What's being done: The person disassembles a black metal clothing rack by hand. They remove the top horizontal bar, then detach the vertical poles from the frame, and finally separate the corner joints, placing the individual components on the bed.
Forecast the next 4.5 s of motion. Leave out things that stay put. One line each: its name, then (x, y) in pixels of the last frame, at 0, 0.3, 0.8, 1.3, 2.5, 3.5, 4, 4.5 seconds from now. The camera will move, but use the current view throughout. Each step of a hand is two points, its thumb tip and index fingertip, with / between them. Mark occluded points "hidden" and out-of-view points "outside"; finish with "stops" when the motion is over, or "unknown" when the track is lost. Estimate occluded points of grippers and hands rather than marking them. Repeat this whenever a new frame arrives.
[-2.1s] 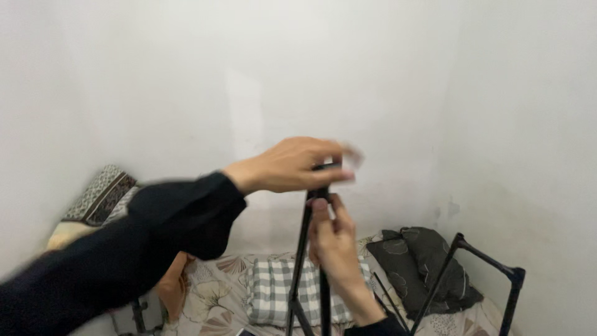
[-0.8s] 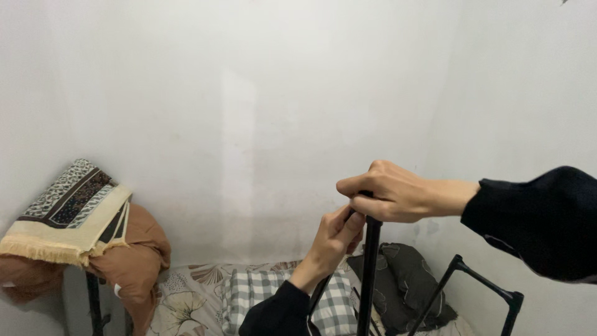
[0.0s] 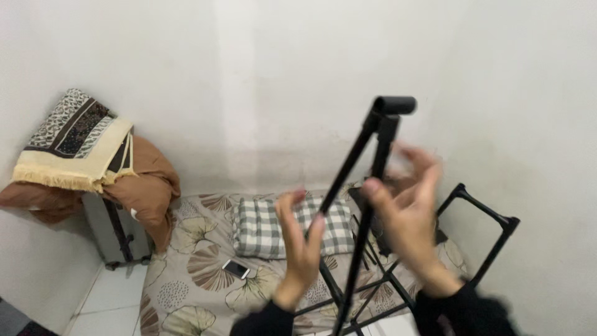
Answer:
black plastic T-shaped joint: (392, 110) (363, 100) (362, 103) (354, 96) (327, 86) (325, 100) (328, 90) (327, 90)
black metal pole: (366, 219) (351, 193) (355, 195) (350, 191) (342, 188) (350, 182) stops
black metal pole: (342, 175) (342, 175) (342, 175) (342, 175) (342, 175) (342, 175) (343, 148) (329, 152)
black metal clothing rack frame: (387, 278) (387, 285) (391, 287) (397, 280) (392, 296) (410, 274) (390, 267) (411, 239)
left hand: (321, 213)/(301, 188) (353, 284)/(345, 275) (350, 283)/(345, 284) (350, 282)/(330, 257) (340, 285)/(332, 269) (303, 236)/(286, 221) (302, 223)/(296, 229) (302, 212)/(297, 222)
right hand: (364, 189)/(392, 153) (352, 225)/(334, 243) (362, 220)/(347, 250) (332, 239)/(325, 248) (339, 223)/(344, 247) (338, 226)/(321, 214) (289, 178)/(301, 197) (306, 197)/(288, 180)

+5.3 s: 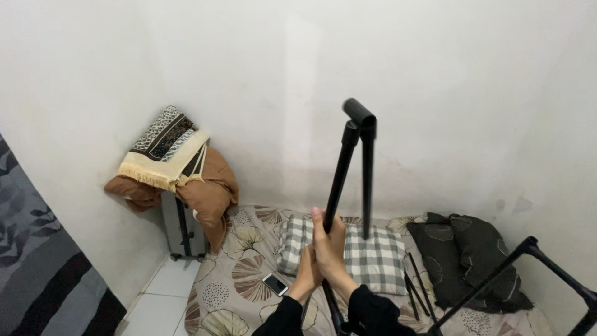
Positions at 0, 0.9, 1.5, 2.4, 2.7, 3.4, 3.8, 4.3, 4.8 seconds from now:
black plastic T-shaped joint: (359, 119) (344, 127) (357, 131) (351, 124) (361, 125) (374, 125) (357, 123) (347, 131) (365, 128)
black metal pole: (368, 185) (298, 185) (325, 231) (333, 237) (349, 235) (375, 214) (335, 208) (291, 201) (301, 210)
black metal pole: (337, 191) (327, 199) (323, 201) (317, 204) (325, 206) (334, 203) (329, 200) (318, 203) (321, 207)
black metal clothing rack frame: (434, 327) (426, 333) outside outside outside outside (442, 324) (424, 332) outside
left hand: (327, 254)/(324, 255) (320, 246)/(329, 249) (325, 250)/(328, 246) (315, 251)/(317, 256) (322, 254)/(323, 256) (323, 259)/(325, 260) stops
right hand: (316, 211)/(318, 228) (301, 255)/(313, 226) (308, 247)/(315, 238) (341, 256)/(327, 243) (335, 280)/(330, 263) (310, 250)/(331, 229) (313, 240)/(314, 215) (311, 237)/(318, 218) (311, 240)/(318, 230)

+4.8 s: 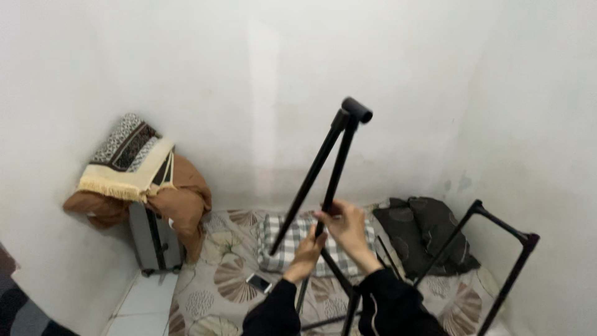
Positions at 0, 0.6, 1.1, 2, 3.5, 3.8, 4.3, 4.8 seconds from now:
black plastic T-shaped joint: (354, 113) (361, 114) (360, 120) (367, 119) (350, 141) (393, 163) (465, 187) (470, 190)
black metal pole: (303, 191) (336, 206) (347, 217) (374, 201) (385, 225) (385, 228) (381, 167) (376, 173)
black metal pole: (335, 177) (331, 189) (332, 187) (340, 185) (366, 213) (361, 209) (352, 201) (415, 203)
black metal clothing rack frame: (410, 289) (396, 316) (414, 304) (411, 303) (411, 294) stops
left hand: (324, 235)/(323, 229) (326, 239)/(322, 233) (326, 242)/(325, 233) (327, 241)/(323, 234) (378, 174)/(362, 164) (398, 201)/(389, 182) (441, 198)/(428, 177) (447, 186)/(432, 182)
right hand: (316, 215)/(320, 207) (314, 224)/(324, 222) (342, 217)/(327, 211) (366, 234)/(365, 222) (385, 251)/(394, 234) (422, 202)/(420, 183) (442, 191)/(448, 189) (451, 200)/(456, 195)

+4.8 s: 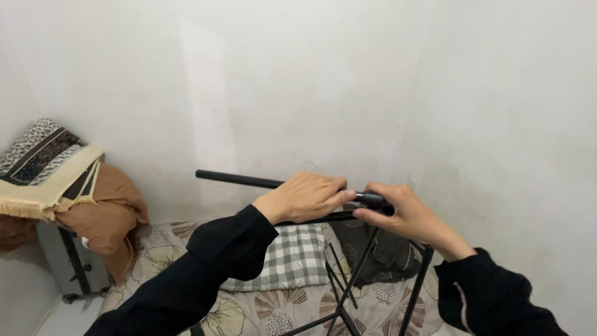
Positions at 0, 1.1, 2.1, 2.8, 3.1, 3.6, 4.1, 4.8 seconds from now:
black plastic T-shaped joint: (377, 202) (377, 202) (374, 201) (377, 201) (399, 189) (406, 167) (366, 165) (292, 173)
black metal pole: (278, 185) (273, 180) (266, 182) (263, 176) (264, 187) (333, 217) (313, 227) (268, 234)
black metal pole: (322, 217) hidden (257, 200) (263, 194) (325, 185) (362, 200) (365, 213) (363, 195)
left hand: (350, 199)/(341, 193) (362, 210)/(352, 190) (357, 208)/(344, 192) (359, 207)/(354, 186) (358, 179)/(345, 176) (372, 173)/(388, 150) (377, 169)/(359, 154) (294, 159)/(297, 170)
right hand: (357, 214)/(365, 206) (362, 208)/(370, 200) (360, 208)/(364, 191) (357, 205)/(363, 191) (376, 188)/(387, 185) (385, 173)/(402, 157) (349, 179)/(367, 142) (354, 195)/(364, 208)

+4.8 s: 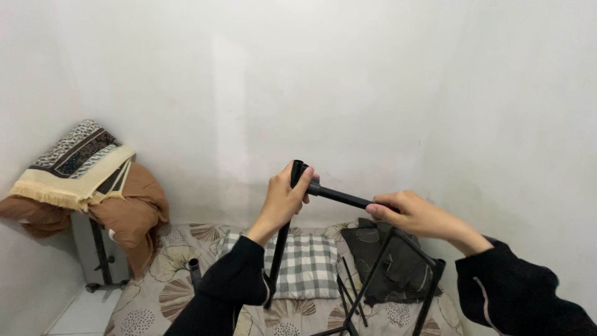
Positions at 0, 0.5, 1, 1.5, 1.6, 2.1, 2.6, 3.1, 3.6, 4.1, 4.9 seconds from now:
black plastic T-shaped joint: (309, 181) (300, 181) (296, 182) (303, 181) (307, 177) (370, 152) (470, 124) (462, 116) (422, 138) (378, 171) (338, 254)
black metal pole: (282, 238) (276, 240) (275, 236) (283, 232) (294, 224) (369, 196) (462, 168) (458, 165) (428, 172) (391, 199) (346, 284)
black metal pole: (378, 208) (373, 215) (366, 212) (363, 216) (395, 211) (451, 187) (481, 186) (474, 176) (432, 179) (393, 211) (357, 276)
left hand: (311, 168)/(314, 178) (304, 169)/(304, 176) (298, 170)/(298, 175) (306, 172)/(307, 175) (311, 169)/(313, 173) (373, 147)/(376, 149) (469, 132)/(468, 119) (461, 120)/(457, 125) (423, 138)/(422, 144) (381, 172)/(379, 173) (340, 254)/(338, 256)
right hand: (369, 207)/(378, 222) (358, 209)/(358, 223) (350, 204)/(354, 219) (346, 211)/(344, 215) (354, 207)/(358, 197) (413, 182)/(416, 171) (472, 171)/(462, 166) (468, 154)/(459, 154) (425, 166)/(424, 163) (388, 207)/(386, 206) (356, 262)/(352, 263)

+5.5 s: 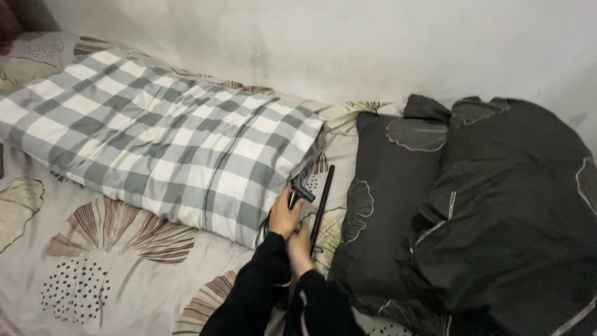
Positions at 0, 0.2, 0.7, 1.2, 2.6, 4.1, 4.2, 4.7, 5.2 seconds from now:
black plastic T-shaped joint: (302, 192) (304, 193) (395, 161) (324, 232) hidden hidden hidden hidden hidden
black metal pole: (290, 203) (286, 251) (294, 199) (285, 243) hidden hidden hidden hidden hidden
left hand: (304, 195)/(295, 187) (305, 196)/(300, 189) (303, 222)/(304, 198) (308, 242)/(312, 209) unknown
right hand: (290, 219)/(295, 213) (312, 196)/(323, 186) (398, 184)/(400, 171) (337, 244)/(337, 228) unknown

